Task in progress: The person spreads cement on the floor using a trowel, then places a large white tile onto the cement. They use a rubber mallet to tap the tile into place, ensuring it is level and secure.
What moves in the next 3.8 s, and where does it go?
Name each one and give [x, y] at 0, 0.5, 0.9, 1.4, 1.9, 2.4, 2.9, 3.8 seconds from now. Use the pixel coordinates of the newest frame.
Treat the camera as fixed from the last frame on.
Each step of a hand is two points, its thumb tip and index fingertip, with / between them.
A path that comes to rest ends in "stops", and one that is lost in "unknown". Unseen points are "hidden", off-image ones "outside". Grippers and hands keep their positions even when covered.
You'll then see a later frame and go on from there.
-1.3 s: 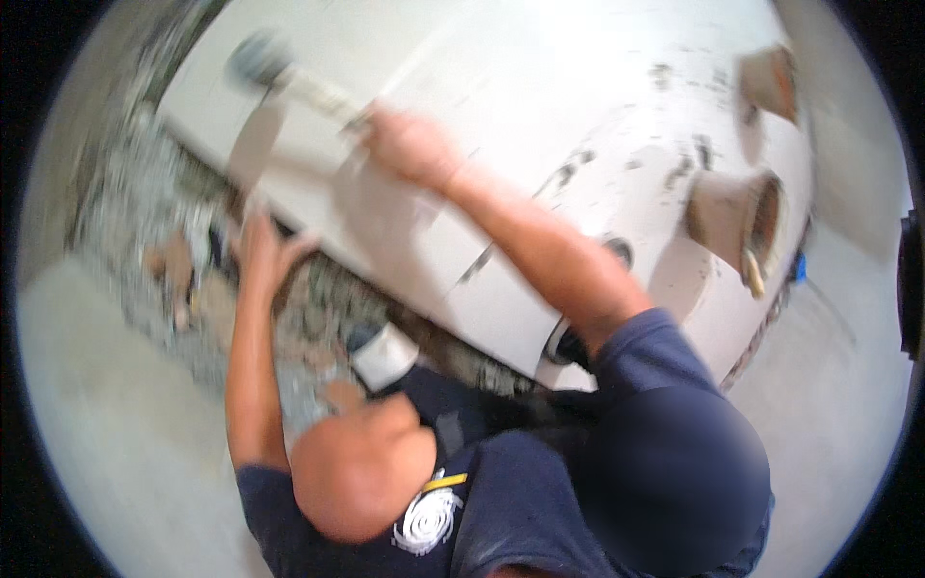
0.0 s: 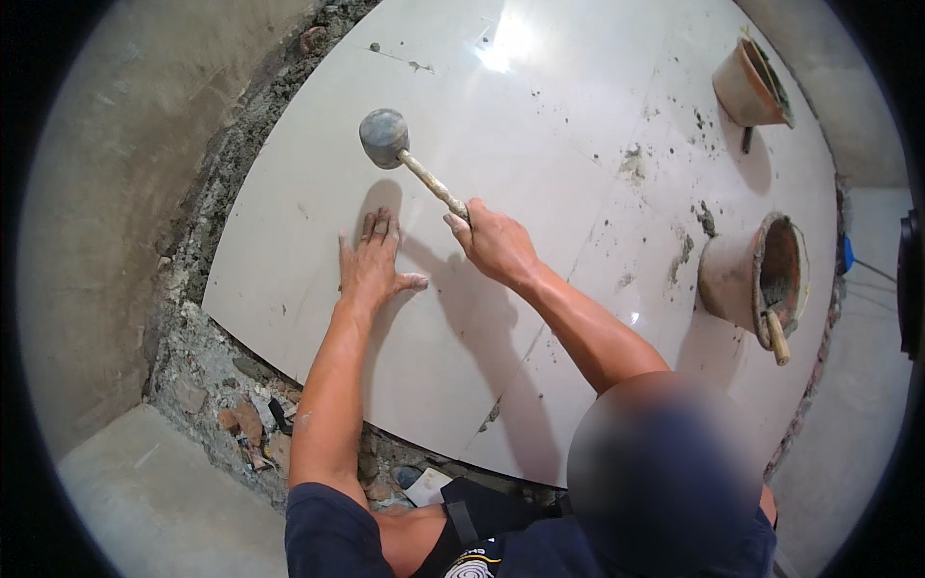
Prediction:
rubber mallet with wooden handle: [406, 159] [420, 190] [415, 213] [554, 320] [663, 364] [670, 368] [663, 361] [390, 113]
left hand: [422, 287]/[391, 216] [406, 288]/[379, 225] [371, 295]/[336, 250] [383, 292]/[347, 246] [255, 319]/[239, 328] [293, 317]/[256, 302] [373, 281]/[330, 243] [401, 276]/[358, 224]
right hand: [449, 221]/[474, 227] [463, 250]/[483, 250] [469, 267]/[489, 263] [619, 357]/[635, 347] [683, 416]/[694, 414] [688, 414]/[700, 413] [688, 409]/[701, 406] [416, 154]/[442, 163]

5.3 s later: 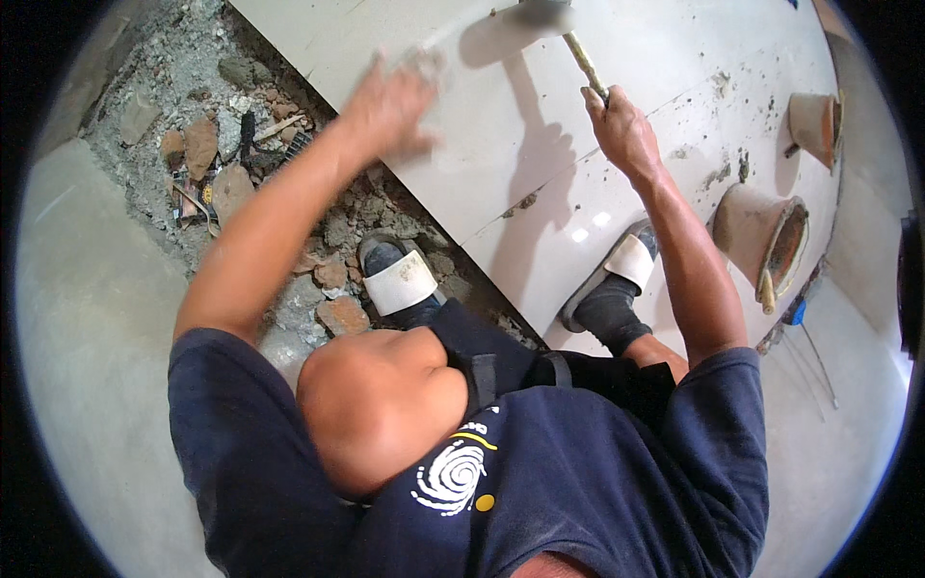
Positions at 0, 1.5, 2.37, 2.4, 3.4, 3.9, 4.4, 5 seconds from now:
rubber mallet with wooden handle: [567, 35] [555, 32] [598, 76] [600, 77] [690, 86] [707, 497] [711, 473] [768, 407]
left hand: [426, 149]/[446, 78] [354, 110]/[309, 83] [328, 115]/[292, 104] [327, 115]/[289, 103] [429, 45]/[404, 13] [197, 490]/[158, 438] unknown
right hand: [587, 91]/[606, 111] [590, 94]/[612, 108] [633, 143]/[651, 148] [635, 145]/[653, 151] [719, 160]/[727, 168] [674, 537]/[667, 536] [687, 513]/[675, 511] [753, 443]/[738, 449]

